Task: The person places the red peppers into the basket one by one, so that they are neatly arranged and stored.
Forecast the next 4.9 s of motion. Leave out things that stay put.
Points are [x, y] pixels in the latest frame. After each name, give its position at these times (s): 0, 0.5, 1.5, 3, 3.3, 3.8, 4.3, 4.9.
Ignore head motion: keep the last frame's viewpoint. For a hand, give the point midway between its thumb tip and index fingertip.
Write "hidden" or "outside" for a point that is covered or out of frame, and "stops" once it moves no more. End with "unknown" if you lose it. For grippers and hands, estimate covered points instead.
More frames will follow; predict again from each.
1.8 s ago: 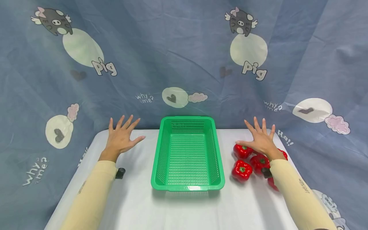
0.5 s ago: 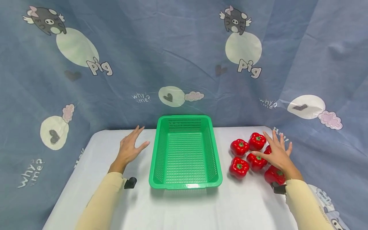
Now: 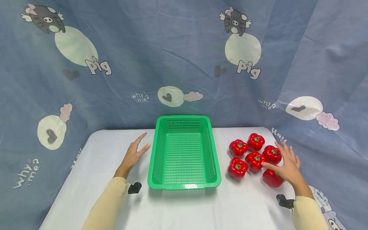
red bell pepper: [274, 177] [274, 177] [274, 177] [274, 177] [276, 175] [283, 167] [281, 160] [271, 148]
left hand: [143, 138] [145, 142] [147, 145] [148, 148] stops
right hand: [263, 152] [270, 161] [270, 169] [269, 172] [272, 171] [279, 165] [275, 158] [266, 145]

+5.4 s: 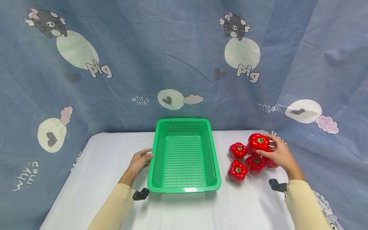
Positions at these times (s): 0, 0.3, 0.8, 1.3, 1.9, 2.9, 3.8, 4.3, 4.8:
red bell pepper: [258, 144] [250, 140] [239, 137] [227, 134] [214, 133] [197, 134] [182, 135] [174, 136] [171, 135]
right hand: [253, 142] [246, 139] [235, 135] [223, 132] [209, 131] [193, 132] [179, 133] [171, 134] [168, 134]

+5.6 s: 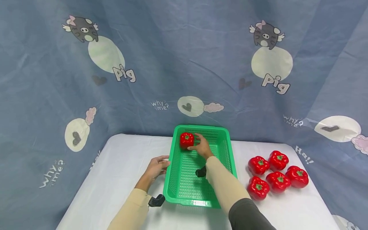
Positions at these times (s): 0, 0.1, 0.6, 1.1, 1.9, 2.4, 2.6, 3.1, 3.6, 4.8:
right hand: [186, 140] [187, 140] [194, 139] [200, 143] [217, 151] [230, 157] [235, 159] [246, 168] [249, 175] [247, 181]

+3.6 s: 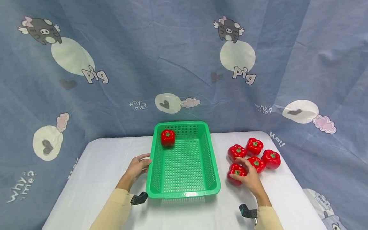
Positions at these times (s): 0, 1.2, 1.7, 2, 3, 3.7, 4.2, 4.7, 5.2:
red bell pepper: [237, 174] [235, 173] [234, 173] [233, 169] [228, 152] [220, 144] [212, 142] [206, 140] [200, 140]
right hand: [228, 165] [226, 170] [226, 170] [226, 166] [222, 149] [215, 141] [208, 138] [202, 136] [196, 136]

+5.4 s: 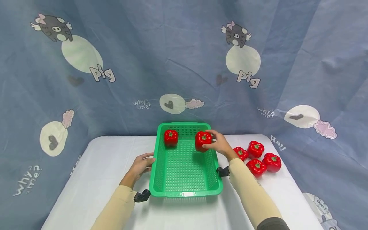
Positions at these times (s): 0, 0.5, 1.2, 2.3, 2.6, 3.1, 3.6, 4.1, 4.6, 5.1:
red bell pepper: [203, 141] [199, 141] [190, 142] [177, 149] [174, 151] [170, 151] stops
right hand: [199, 138] [195, 138] [185, 139] [172, 147] [169, 148] [165, 150] [165, 148] [164, 148] [167, 147] [174, 143]

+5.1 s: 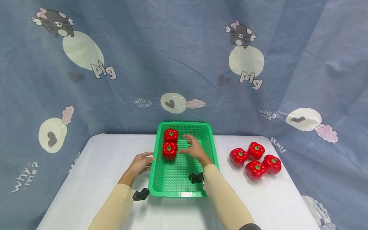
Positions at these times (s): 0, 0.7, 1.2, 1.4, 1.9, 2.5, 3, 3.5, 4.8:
right hand: [175, 143] [194, 143] [210, 145] [217, 146] [234, 151] [246, 160] [248, 163] [250, 165] [249, 168]

